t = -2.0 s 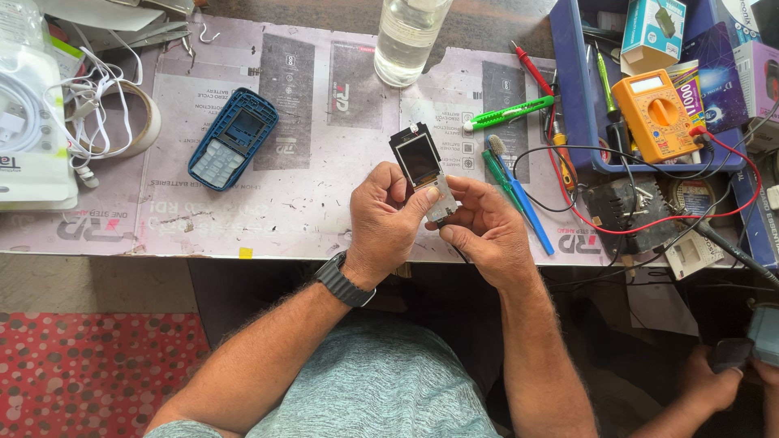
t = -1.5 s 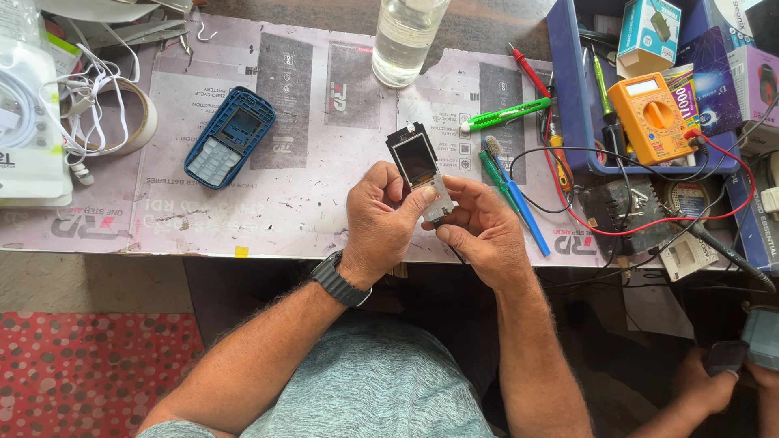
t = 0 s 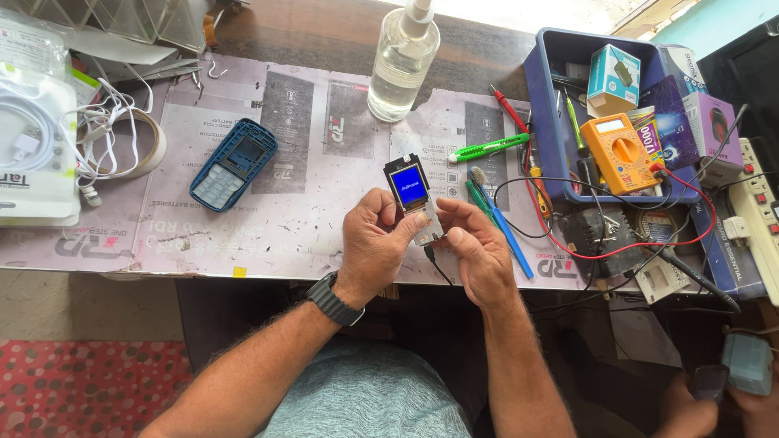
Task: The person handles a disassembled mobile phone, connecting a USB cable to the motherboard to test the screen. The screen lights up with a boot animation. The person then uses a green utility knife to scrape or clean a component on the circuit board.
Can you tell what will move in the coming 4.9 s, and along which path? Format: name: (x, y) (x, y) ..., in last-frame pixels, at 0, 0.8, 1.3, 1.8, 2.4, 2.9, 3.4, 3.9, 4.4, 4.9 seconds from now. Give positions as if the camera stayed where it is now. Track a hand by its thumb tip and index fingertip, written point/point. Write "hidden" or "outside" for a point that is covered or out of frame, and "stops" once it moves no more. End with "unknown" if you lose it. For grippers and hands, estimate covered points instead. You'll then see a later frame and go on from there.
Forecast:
right hand: (453, 231)/(440, 202) (469, 226)/(446, 203) (469, 226)/(449, 205) (502, 232)/(500, 216) (531, 398)/(532, 379) (472, 224)/(472, 212) (475, 205)/(456, 206) (473, 208)/(457, 207) stops

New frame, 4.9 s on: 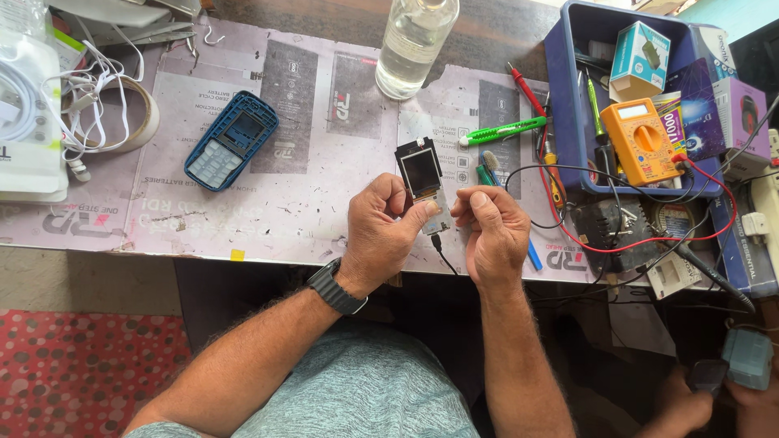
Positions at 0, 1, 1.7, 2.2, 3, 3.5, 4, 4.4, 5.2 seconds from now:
right hand: (479, 196)/(463, 193) (468, 200)/(458, 192) (462, 207)/(456, 190) (441, 255)/(442, 181) (429, 247)/(437, 183) stops

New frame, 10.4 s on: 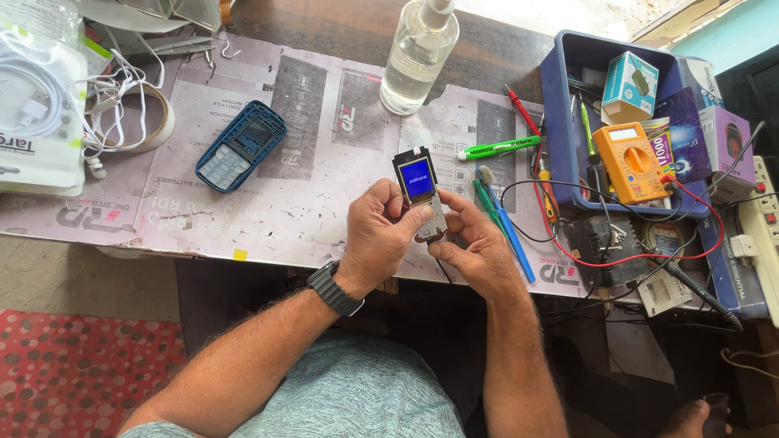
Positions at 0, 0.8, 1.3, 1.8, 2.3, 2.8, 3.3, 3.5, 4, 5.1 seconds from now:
black USB cable: (442, 268) (442, 268) (441, 267) (441, 267) (441, 267) (438, 261) (438, 261) (439, 262) (437, 249) hidden
right hand: (429, 250)/(435, 193) (430, 249)/(436, 193) (429, 249)/(436, 194) (430, 249)/(435, 194) (429, 249)/(435, 192) (443, 242)/(437, 194) (446, 242)/(435, 194) (445, 241)/(435, 193) (429, 246)/(449, 221) (513, 178)/(521, 159)

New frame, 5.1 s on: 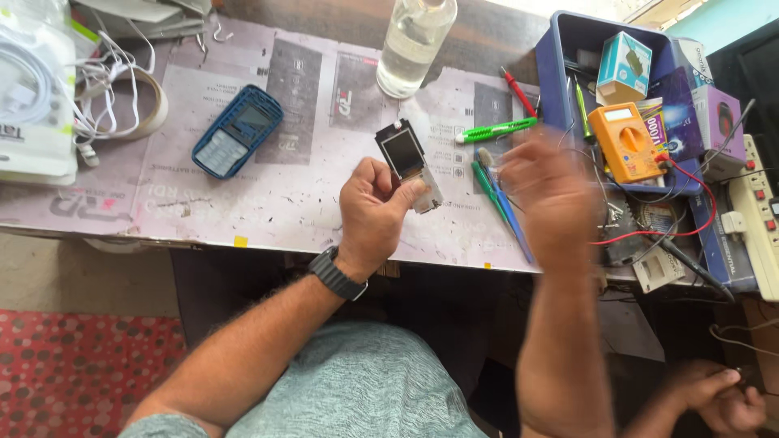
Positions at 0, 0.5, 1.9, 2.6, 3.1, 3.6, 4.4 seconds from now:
phone motherboard with screen: (409, 167) (386, 170) (339, 154) (323, 166) (307, 176) (301, 175) (303, 185)
left hand: (418, 179)/(387, 188) (409, 160)/(385, 152) (313, 128)/(325, 122) (318, 181)/(320, 140) (307, 193)/(303, 153) (304, 190)/(296, 154) (306, 196)/(292, 162)
right hand: (509, 154)/(516, 135) (395, 213)/(404, 180) (383, 193)/(391, 158) (367, 218)/(364, 179) (359, 211)/(352, 183) (355, 207)/(349, 185) (358, 202)/(343, 206)

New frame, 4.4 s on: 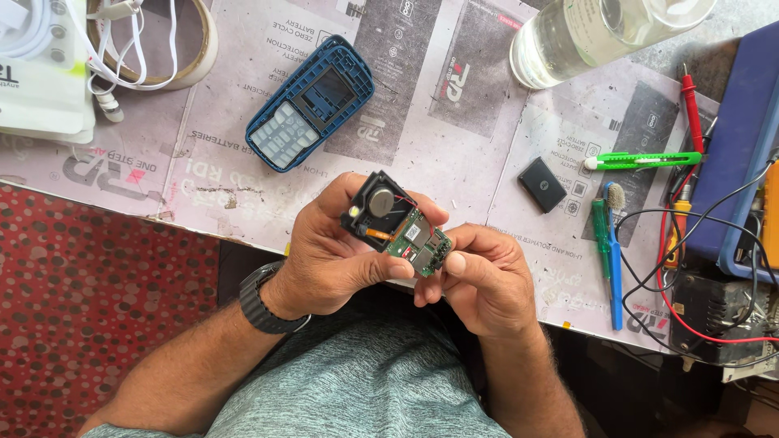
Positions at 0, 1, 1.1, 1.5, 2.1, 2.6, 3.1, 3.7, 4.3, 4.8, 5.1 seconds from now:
phone motherboard with screen: (397, 226) (401, 220) (401, 219) (401, 219) (399, 218) (398, 218) (396, 210) (434, 224) (478, 276) (485, 271) (497, 252)
left hand: (405, 265)/(396, 210) (406, 258)/(403, 202) (407, 257)/(401, 201) (409, 256)/(401, 200) (409, 257)/(401, 200) (409, 257)/(403, 202) (402, 253)/(397, 193) (417, 229)/(431, 197) (453, 247)/(475, 259) (457, 242)/(468, 242) (477, 259)/(462, 240)
right hand: (459, 258)/(437, 254) (458, 256)/(442, 254) (458, 255)/(441, 252) (459, 255)/(443, 254) (460, 253)/(445, 253) (460, 253)/(443, 254) (475, 258)/(437, 255) (457, 298)/(496, 287) (492, 306)/(515, 317) (495, 315)/(526, 331) (500, 303)/(527, 319)

